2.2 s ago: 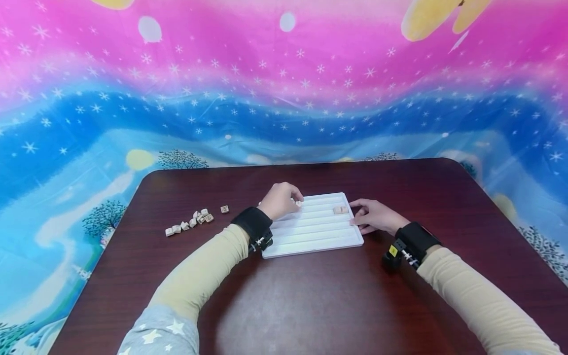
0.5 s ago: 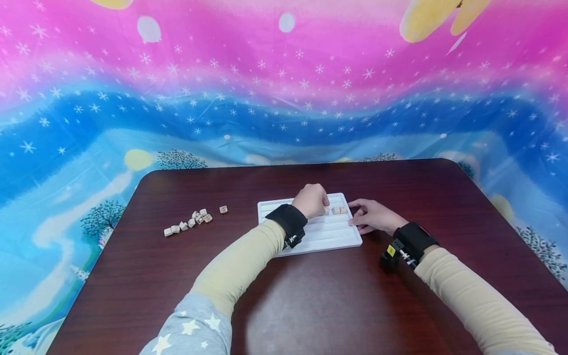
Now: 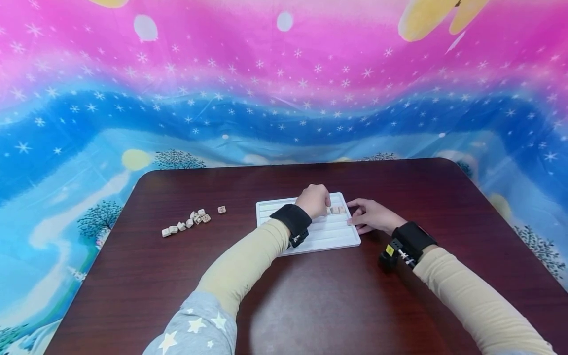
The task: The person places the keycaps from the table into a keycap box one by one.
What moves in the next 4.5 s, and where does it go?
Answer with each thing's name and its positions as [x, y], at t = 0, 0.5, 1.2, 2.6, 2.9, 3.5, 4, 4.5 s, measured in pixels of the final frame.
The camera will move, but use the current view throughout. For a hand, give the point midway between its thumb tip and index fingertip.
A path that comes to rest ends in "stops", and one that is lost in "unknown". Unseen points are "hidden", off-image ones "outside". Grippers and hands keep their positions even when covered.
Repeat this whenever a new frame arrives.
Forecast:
left hand: [330, 210] [331, 211] [332, 211] [326, 203] [316, 198] [272, 188] [233, 202] [208, 211]

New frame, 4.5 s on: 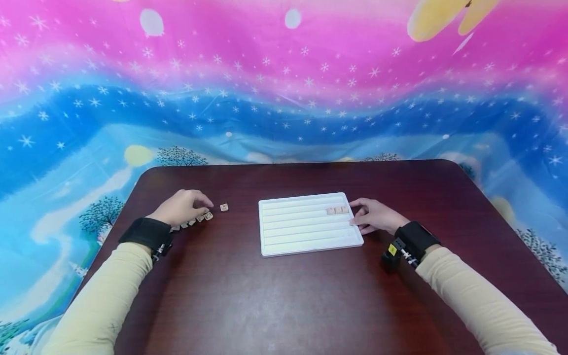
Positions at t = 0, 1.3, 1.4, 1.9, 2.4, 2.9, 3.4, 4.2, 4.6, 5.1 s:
beige keycap: hidden [204, 203] [205, 202] [217, 200] [226, 203] [241, 203] [255, 201] [281, 200] [289, 201] [298, 204]
left hand: [210, 209] [210, 204] [211, 203] [219, 201] [231, 203] [246, 205] [259, 201] [287, 201] [294, 202] [303, 206]

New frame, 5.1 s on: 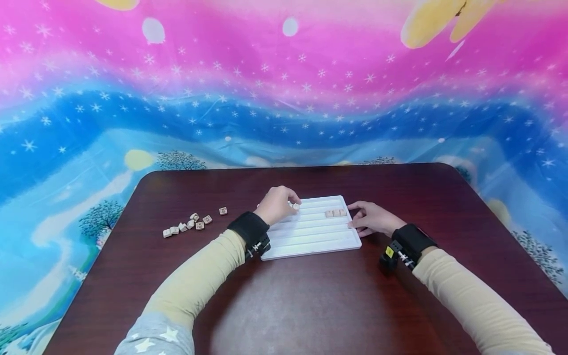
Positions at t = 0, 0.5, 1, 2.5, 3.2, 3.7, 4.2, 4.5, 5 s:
beige keycap: [296, 206] [309, 206] [315, 206] [323, 213] stops
left hand: [302, 208] [314, 208] [321, 209] [325, 217] [325, 217] [326, 216] [326, 207] [320, 207] [290, 209]

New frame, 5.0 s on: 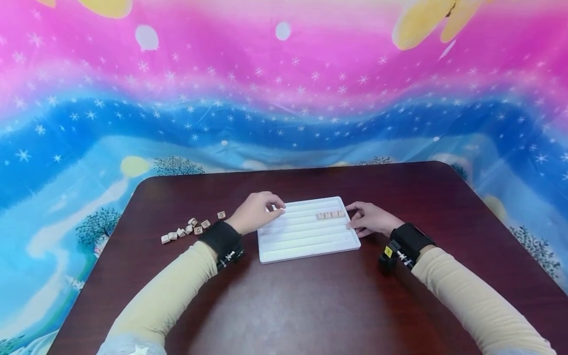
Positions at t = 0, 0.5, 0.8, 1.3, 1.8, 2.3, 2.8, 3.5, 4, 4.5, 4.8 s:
beige keycap: [221, 215] [221, 214] [221, 214] [221, 213] [223, 212] [225, 211] [227, 210] [232, 206] [240, 205] [251, 204] [262, 203]
left hand: [287, 211] [246, 207] [228, 210] [229, 214] [228, 215] [227, 211] [231, 211] [237, 206] [244, 207] [256, 206] [267, 206]

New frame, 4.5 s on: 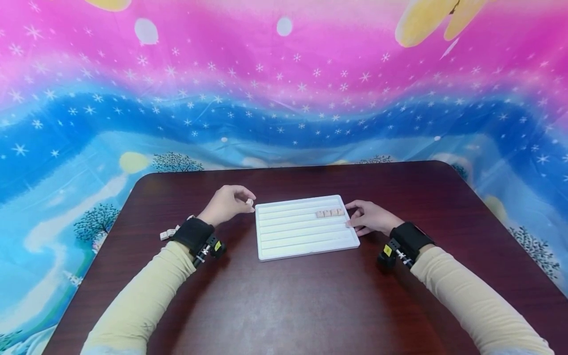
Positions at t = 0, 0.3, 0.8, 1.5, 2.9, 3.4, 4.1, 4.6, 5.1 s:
beige keycap: [250, 202] [262, 201] [278, 205] [296, 205] [312, 214] stops
left hand: [256, 204] [267, 204] [285, 209] [302, 208] [316, 215] [316, 215] [316, 215] [311, 209] [291, 203]

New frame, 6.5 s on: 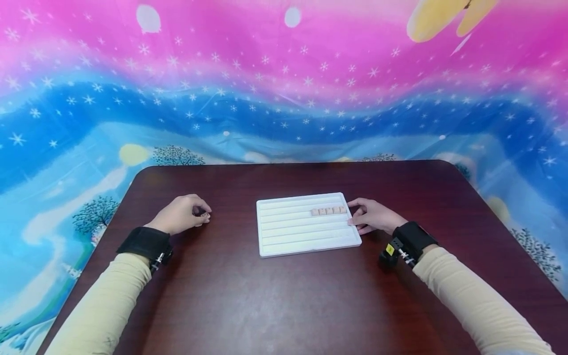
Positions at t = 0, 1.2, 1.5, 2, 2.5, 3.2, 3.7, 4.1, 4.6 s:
beige keycap: [206, 215] [218, 209] [221, 208] [226, 202] [232, 201] [245, 200] [260, 201] [270, 201] [282, 202]
left hand: [211, 218] [217, 212] [222, 210] [230, 202] [237, 200] [251, 201] [266, 202] [275, 202] [287, 203]

